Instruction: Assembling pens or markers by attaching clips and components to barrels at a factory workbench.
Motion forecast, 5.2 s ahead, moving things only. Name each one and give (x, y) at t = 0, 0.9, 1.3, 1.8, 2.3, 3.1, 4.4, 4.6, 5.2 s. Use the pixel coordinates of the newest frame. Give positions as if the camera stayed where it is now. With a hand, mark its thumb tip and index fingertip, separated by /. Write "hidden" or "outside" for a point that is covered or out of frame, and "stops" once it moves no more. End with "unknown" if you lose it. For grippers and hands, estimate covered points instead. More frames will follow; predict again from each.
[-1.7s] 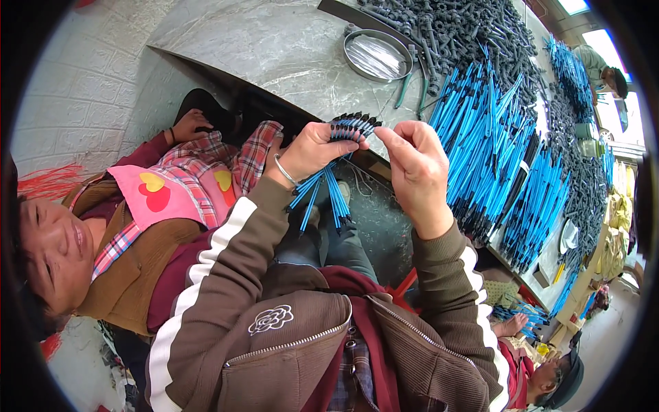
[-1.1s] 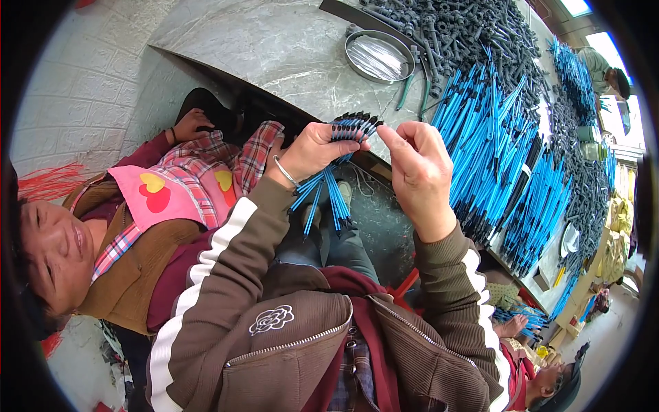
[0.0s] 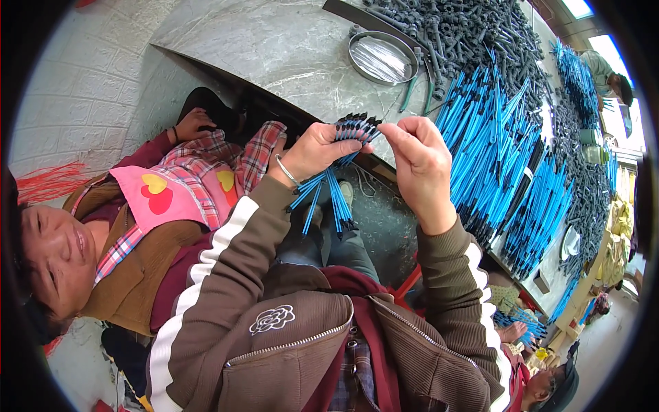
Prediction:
thin metal wire: (371, 128) (365, 126) (361, 125) (356, 121) (352, 125) (337, 142) stops
right hand: (393, 139)/(385, 126) (388, 139)/(379, 123) (388, 137)/(377, 121) (379, 134)/(368, 118) (389, 131)/(389, 115) (390, 53)/(389, 54) (409, 152)/(397, 130) stops

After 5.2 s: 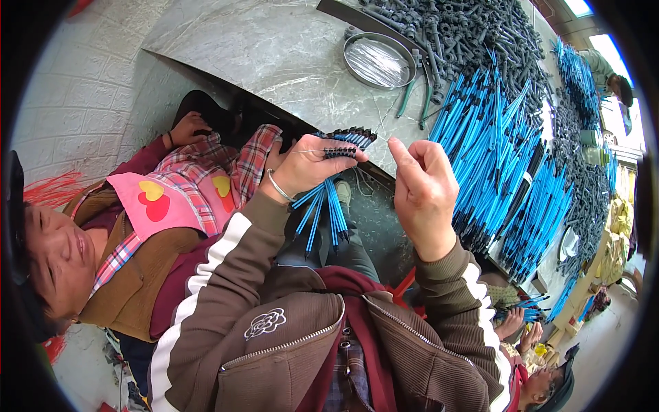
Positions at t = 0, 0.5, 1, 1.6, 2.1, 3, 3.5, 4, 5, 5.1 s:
thin metal wire: (385, 133) (383, 133) (379, 135) (375, 139) (368, 137) (354, 136) (352, 134) (348, 132) (339, 132) (338, 132)

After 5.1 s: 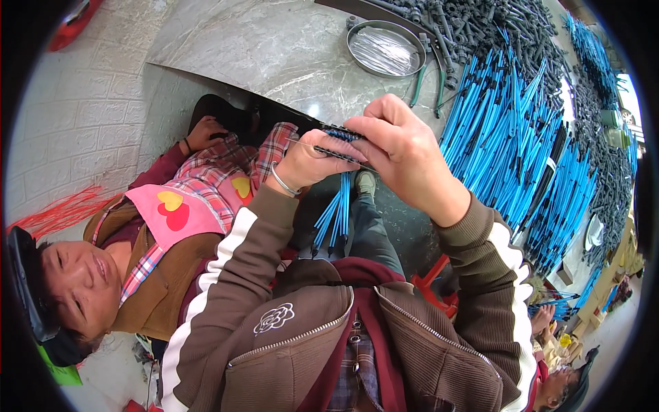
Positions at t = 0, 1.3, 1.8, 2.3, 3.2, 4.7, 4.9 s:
bundle of blue ribs with black tips: (342, 169) (338, 170) (330, 172) (329, 172) (339, 164) (334, 161) (333, 158)
thin metal wire: (338, 156) (332, 155) (328, 157) (328, 157) (337, 147) (321, 122) (324, 121)
thin metal wire: (345, 131) (339, 132) (333, 133) (330, 136) (347, 124) hidden hidden
left hand: (354, 172)/(362, 159) (353, 169)/(360, 155) (346, 167)/(353, 151) (342, 165)/(350, 148) (352, 157)/(359, 149) (354, 144)/(364, 128) (347, 139)/(356, 128)
right hand: (363, 142)/(356, 125) (355, 140)/(343, 124) (350, 144)/(340, 125) (345, 143)/(335, 127) (387, 119)/(384, 98) (367, 113)/(364, 116) (369, 110)/(364, 110)

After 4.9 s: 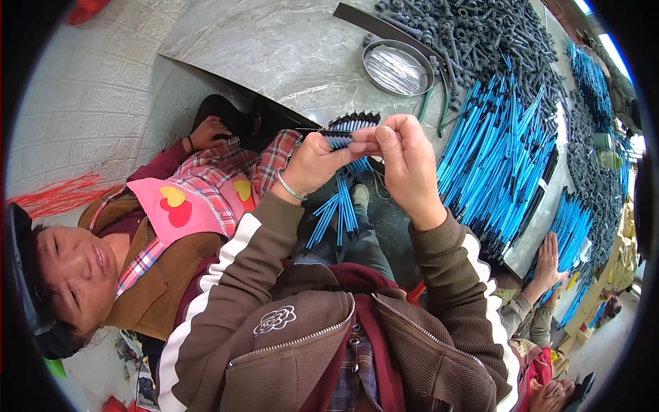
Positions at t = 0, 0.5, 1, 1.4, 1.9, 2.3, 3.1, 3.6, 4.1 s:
bundle of blue ribs with black tips: (343, 168) (344, 158) (344, 163) (337, 160) (314, 137) (321, 168) (343, 185) (345, 191) (350, 193)
thin metal wire: (340, 133) (345, 123) (344, 125) (317, 124) (256, 110) (285, 196) (306, 239) (318, 257) (321, 258)
thin metal wire: hidden hidden hidden (339, 114) (291, 87) (315, 173) (334, 219) (335, 242) (340, 243)
left hand: (358, 152)/(367, 141) (357, 150)/(368, 142) (356, 151)/(366, 141) (348, 152)/(360, 142) (317, 142)/(325, 125) (324, 176)/(335, 166) (343, 195)/(362, 188) (346, 224)/(362, 217) (349, 227)/(365, 221)
right hand: (385, 127)/(380, 126) (389, 126)/(389, 117) (382, 131)/(385, 114) (386, 143)/(391, 107) (417, 148)/(414, 136) (414, 158)/(411, 148) (418, 89)/(419, 85) (398, 68)/(402, 66) (402, 65)/(402, 64)

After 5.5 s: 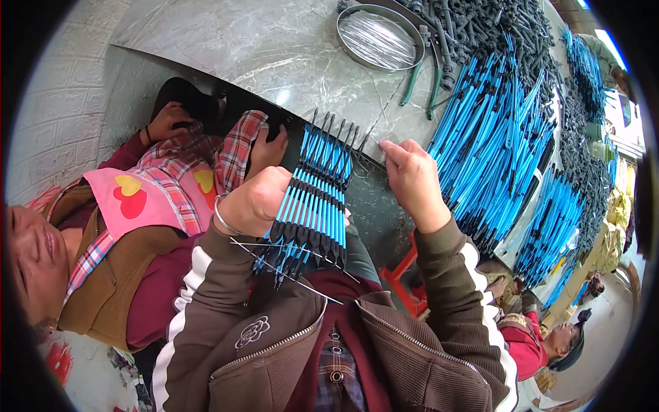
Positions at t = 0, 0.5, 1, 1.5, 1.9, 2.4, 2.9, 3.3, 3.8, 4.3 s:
bundle of blue ribs with black tips: (316, 201) (318, 199) (318, 200) (320, 198) (321, 196) (322, 189) (317, 183) stops
thin metal wire: (286, 274) (290, 275) (290, 275) (294, 273) (292, 269) (293, 261) (284, 254) stops
thin metal wire: (306, 250) (308, 250) (307, 251) (310, 248) (311, 246) (312, 237) (306, 227) stops
thin metal wire: (377, 144) (376, 140) (371, 130) (372, 129) (368, 127) (364, 117) (362, 111) (353, 102) stops
left hand: (324, 230)/(343, 221) (316, 225)/(337, 221) (319, 231)/(338, 217) (313, 217)/(335, 207) (310, 221)/(336, 202) (314, 214)/(338, 207) (313, 199)/(338, 196) (310, 195)/(325, 188) (308, 198)/(331, 193) (309, 203)/(330, 195)
right hand: (390, 157)/(383, 146) (389, 155)/(381, 143) (385, 140)/(377, 129) (386, 140)/(378, 131) (382, 136)/(375, 126) (374, 125)/(372, 117) (372, 118)/(371, 113) (365, 114)/(357, 101) (381, 123)/(360, 113) (376, 117)/(356, 105)

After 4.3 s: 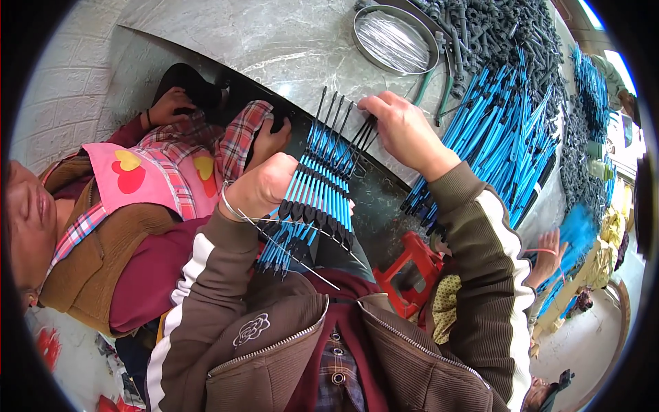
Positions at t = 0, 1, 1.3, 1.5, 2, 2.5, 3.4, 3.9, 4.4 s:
bundle of blue ribs with black tips: (321, 181) (318, 181) (318, 180) (321, 180) (320, 178) (319, 176) (374, 110) (399, 88) (384, 142)
thin metal wire: (311, 227) (306, 226) (306, 225) (310, 225) (309, 222) (321, 215) hidden hidden hidden
thin metal wire: (358, 105) (353, 106) (353, 104) (348, 96) (346, 94) hidden hidden hidden hidden
left hand: (312, 202)/(333, 195) (319, 210)/(340, 192) (312, 195)/(329, 190) (314, 194)/(333, 189) (311, 198)/(336, 191) (313, 209)/(337, 194) (457, 143)/(475, 128) (498, 129)/(504, 76) (410, 175)/(416, 164)
right hand: (384, 119)/(365, 105) (382, 118)/(360, 108) (381, 116)/(359, 108) (380, 117)/(359, 107) (374, 111)/(354, 103) (356, 110)/(321, 98) (352, 105)/(328, 75) (384, 141)/(358, 132) (367, 164)/(359, 147)

